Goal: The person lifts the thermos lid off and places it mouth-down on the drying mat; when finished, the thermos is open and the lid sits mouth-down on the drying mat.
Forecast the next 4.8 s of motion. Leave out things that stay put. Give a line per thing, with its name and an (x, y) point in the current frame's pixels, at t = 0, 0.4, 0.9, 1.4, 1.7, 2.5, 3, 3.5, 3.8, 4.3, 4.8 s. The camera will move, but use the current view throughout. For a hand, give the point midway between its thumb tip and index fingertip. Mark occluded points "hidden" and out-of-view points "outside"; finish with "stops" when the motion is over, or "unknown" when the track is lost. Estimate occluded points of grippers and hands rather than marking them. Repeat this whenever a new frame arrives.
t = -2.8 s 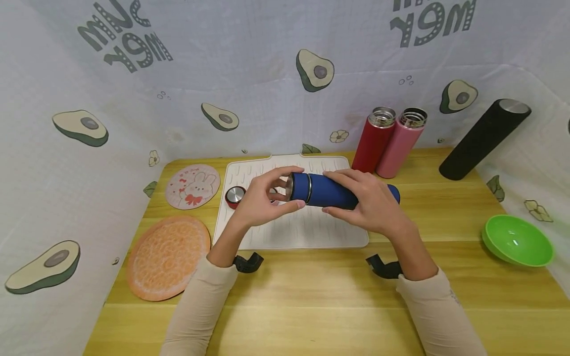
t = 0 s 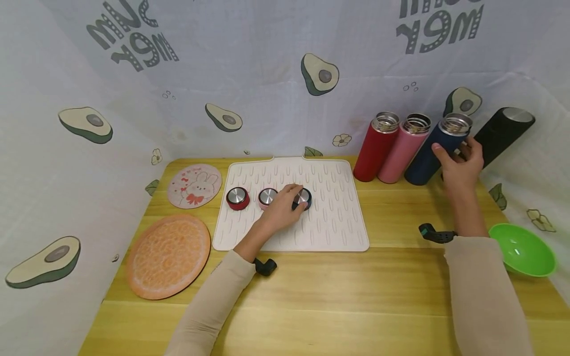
black thermos body: (488, 145) (488, 145) (488, 145) (475, 156) (476, 163) (420, 180) (355, 191) (340, 207) (340, 210) (339, 205) (342, 198)
black thermos lid: (514, 120) (514, 120) (514, 120) (511, 123) (505, 128) (424, 133) (328, 171) (294, 200) (292, 201) (292, 199) (291, 193)
left hand: (315, 195) (315, 195) (317, 200) (317, 207) (317, 207) (319, 191) (315, 188) (316, 202) (312, 205) (310, 204) (307, 191)
right hand: (466, 138) (492, 140) (511, 140) (504, 140) (501, 146) (434, 155) (358, 185) (325, 203) stops

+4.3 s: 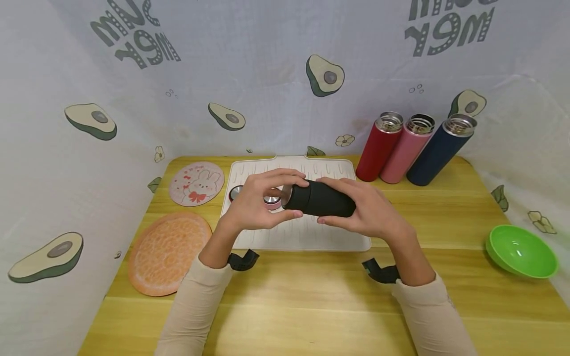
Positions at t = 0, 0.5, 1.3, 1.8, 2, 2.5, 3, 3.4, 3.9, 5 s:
left hand: (314, 202) (311, 188) (313, 190) (311, 197) (309, 197) (306, 192) (313, 197) (313, 197) (308, 190) (313, 194)

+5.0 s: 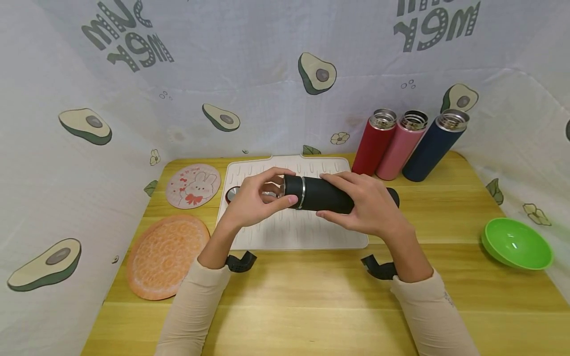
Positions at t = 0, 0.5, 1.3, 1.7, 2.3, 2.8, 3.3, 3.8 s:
black thermos body: (346, 196) (348, 195) (348, 191) (352, 178) (445, 158) (481, 154) (471, 150) (467, 150)
black thermos lid: (293, 191) (296, 190) (292, 185) (290, 179) (311, 185) (329, 193) (336, 197) (336, 197)
left hand: (307, 189) (310, 196) (305, 184) (303, 178) (326, 184) (344, 191) (349, 195) (348, 194)
right hand: (332, 198) (335, 196) (337, 194) (357, 179) (456, 147) (501, 139) (491, 136) (487, 136)

